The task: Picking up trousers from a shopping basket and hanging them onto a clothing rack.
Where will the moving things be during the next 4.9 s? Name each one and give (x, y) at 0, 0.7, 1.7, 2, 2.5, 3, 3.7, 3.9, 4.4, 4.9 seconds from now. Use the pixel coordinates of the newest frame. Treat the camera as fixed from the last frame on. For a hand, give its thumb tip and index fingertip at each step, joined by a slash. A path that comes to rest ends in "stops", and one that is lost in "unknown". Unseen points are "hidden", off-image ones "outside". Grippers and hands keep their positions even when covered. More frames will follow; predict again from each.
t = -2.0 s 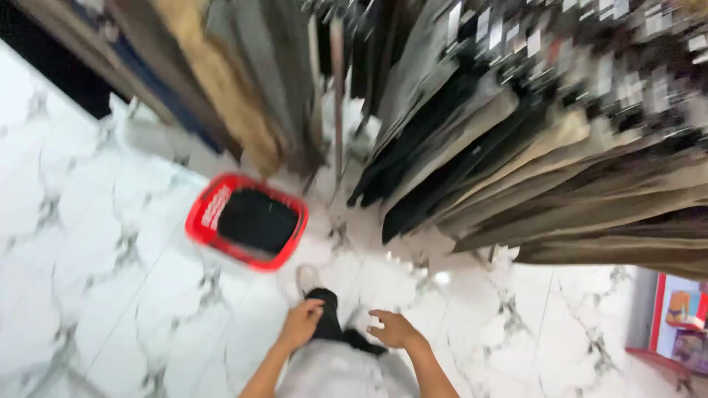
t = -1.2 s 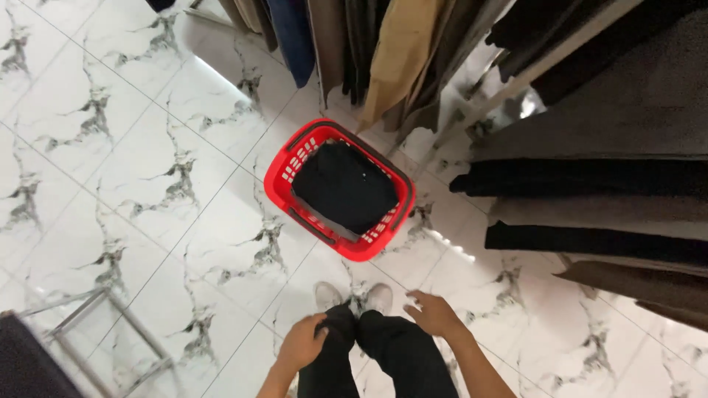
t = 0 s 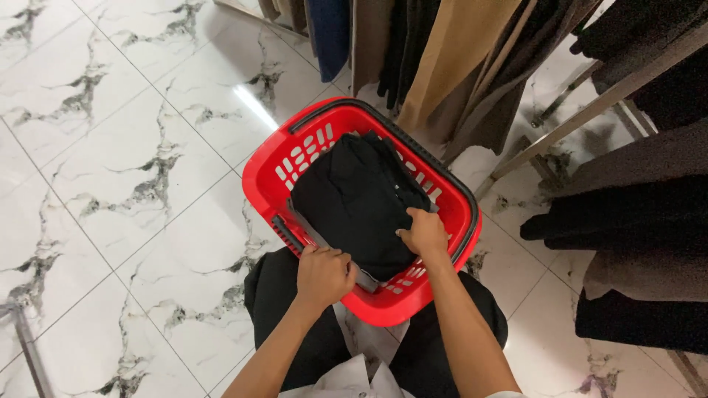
black shorts: (356, 205) (335, 229) (345, 210) (369, 228) (378, 233) (382, 245) hidden hidden hidden hidden
left hand: (349, 261)/(348, 263) (345, 256)/(341, 257) (330, 226)/(312, 196) (363, 252)/(350, 219) (374, 293)/(345, 273) (347, 259)/(360, 227) unknown
right hand: (400, 233)/(408, 209) (382, 281)/(381, 282) (368, 276)/(379, 258) (409, 263)/(407, 245) (411, 259)/(413, 242) (418, 272)/(439, 252) unknown

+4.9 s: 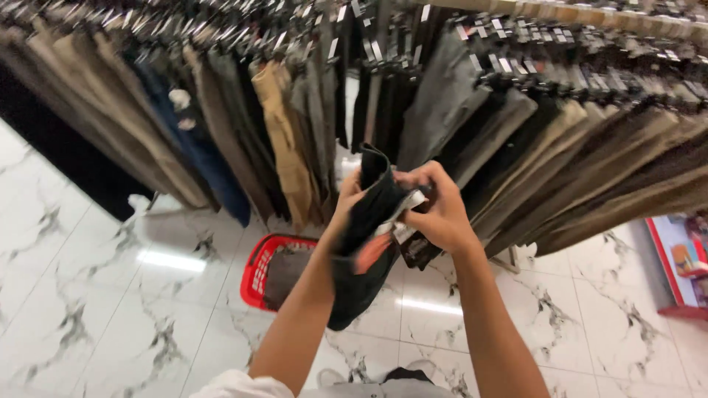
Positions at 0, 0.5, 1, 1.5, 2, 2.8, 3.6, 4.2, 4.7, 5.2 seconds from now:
black shorts: (365, 238) (449, 212) (577, 166) (569, 205) (538, 220) (523, 224) (538, 229) (550, 211) (517, 217) (504, 207)
left hand: (392, 186)/(392, 169) (378, 148)/(377, 149) (492, 108)/(481, 121) (482, 157)/(488, 173) (475, 167)/(479, 185) (530, 217)/(528, 222) (491, 234)/(521, 209) (501, 223)/(502, 219) (487, 196)/(495, 188) (474, 231)/(468, 213)
right hand: (394, 212)/(416, 189) (568, 203)/(583, 199) outside (676, 178)/(692, 190) (662, 185)/(661, 217) (509, 246)/(529, 200) (597, 200)/(590, 201) (618, 165)/(620, 150) (566, 185)/(573, 186) (533, 168)/(537, 169)

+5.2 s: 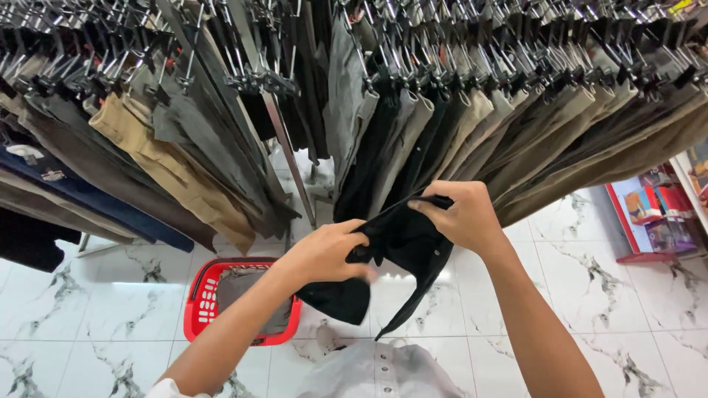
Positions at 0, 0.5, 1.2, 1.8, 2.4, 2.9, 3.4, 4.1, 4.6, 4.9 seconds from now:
black shorts: (393, 245) (353, 234) (316, 197) (309, 156) (304, 149) (295, 157) (294, 161) (302, 189) (347, 226) (391, 253)
black and metal clip hanger: hidden (292, 48) (292, 48) (292, 48) (292, 48) (301, 49) (324, 43) (374, 151) (365, 194) (395, 216)
left hand: (368, 272)/(365, 248) (320, 233)/(334, 226) (318, 210)/(284, 208) (292, 168)/(279, 177) (285, 150)/(275, 156) (283, 150)/(286, 147) (276, 153)/(281, 152) (299, 184)/(298, 190) (347, 207)/(342, 209) (373, 232)/(372, 240)
right hand: (411, 202)/(414, 204) (414, 187)/(404, 195) (343, 126)/(355, 160) (325, 85)/(337, 111) (315, 82)/(319, 92) (298, 51)/(309, 34) (323, 60)/(317, 58) (388, 171)/(382, 171) (402, 201)/(396, 216) (501, 178)/(463, 220)

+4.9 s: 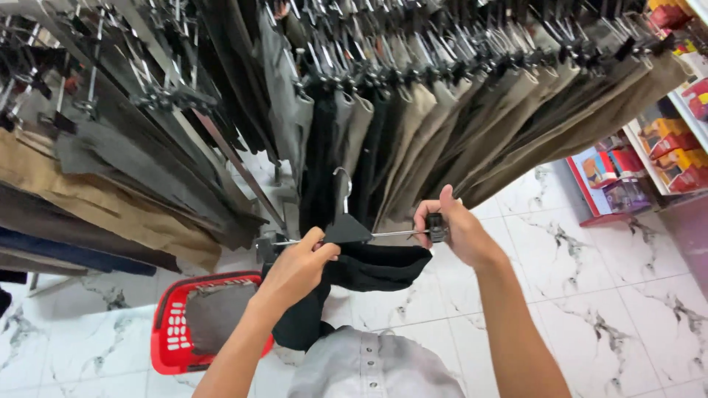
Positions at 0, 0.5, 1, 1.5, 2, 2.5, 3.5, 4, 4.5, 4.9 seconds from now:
black shorts: (348, 271) (383, 307) (373, 310) (360, 306) (369, 302) (373, 301) (366, 355) (375, 338) (382, 324) (384, 304)
black and metal clip hanger: (347, 231) (377, 268) (344, 266) (315, 271) (314, 280) (314, 282) (350, 303) (295, 317) (301, 302) (284, 304)
left hand: (326, 251)/(327, 260) (354, 288)/(364, 295) (342, 293)/(342, 300) (314, 304)/(310, 305) (303, 309)/(307, 295) (316, 318)/(315, 302) (379, 309)/(371, 268) (326, 297)/(340, 301) (380, 317)/(371, 318) (365, 297)/(357, 301)
right hand: (449, 184)/(416, 230) (495, 249)/(454, 238) (425, 267)/(423, 259) (409, 244)/(403, 232) (404, 240)/(394, 238) (386, 243)/(376, 237) (382, 288)/(361, 297) (412, 301)/(386, 289) (411, 289)/(391, 282) (406, 272)/(402, 242)

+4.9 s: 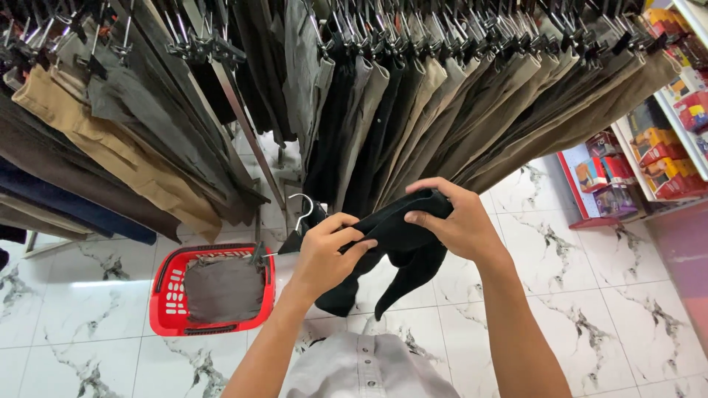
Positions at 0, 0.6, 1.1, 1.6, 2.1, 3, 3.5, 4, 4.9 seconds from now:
black shorts: (387, 243) (377, 249) (362, 258) (364, 256) (353, 258) (358, 281) (356, 279) (364, 277) (387, 254)
black and metal clip hanger: (297, 240) (285, 248) (277, 259) (267, 249) (281, 237) (312, 241) (312, 244) (321, 242) (355, 222)
left hand: (370, 239)/(363, 242) (358, 240)/(359, 217) (356, 246)/(362, 240) (344, 244)/(353, 239) (323, 204)/(336, 211) (342, 208)/(347, 237) (344, 206)/(351, 238) (343, 210)/(361, 219) (327, 248)/(322, 242)
right hand: (409, 214)/(408, 187) (405, 215)/(401, 207) (377, 236)/(381, 225) (374, 237)/(371, 233) (362, 238)/(355, 231) (363, 256)/(363, 252) (364, 243)/(366, 244) (361, 226)/(361, 229) (426, 223)/(421, 203)

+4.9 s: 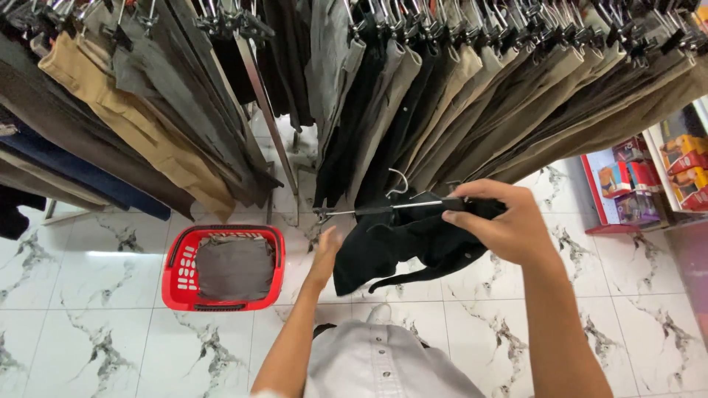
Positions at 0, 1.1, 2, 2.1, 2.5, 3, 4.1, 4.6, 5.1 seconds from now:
black shorts: (409, 243) (420, 244) (416, 234) (418, 234) (413, 239) (415, 245) (390, 257) (370, 250) (363, 246)
black and metal clip hanger: (378, 208) (433, 211) (437, 189) (440, 187) (429, 194) (435, 213) (446, 219) (429, 211) (421, 210)
left hand: (342, 233)/(337, 227) (327, 212)/(330, 203) (353, 195)/(348, 179) (352, 188)/(350, 179) (354, 195)/(355, 170) (361, 210)/(362, 187) (350, 220)/(358, 203) (342, 210)/(343, 207) (341, 212)/(341, 210)
right hand: (453, 214)/(450, 193) (532, 229)/(546, 219) (519, 203)/(529, 195) (519, 202)/(528, 191) (497, 206)/(514, 195) (498, 232)/(494, 195) (387, 198)/(379, 189) (390, 204)/(378, 196) (376, 203)/(371, 191)

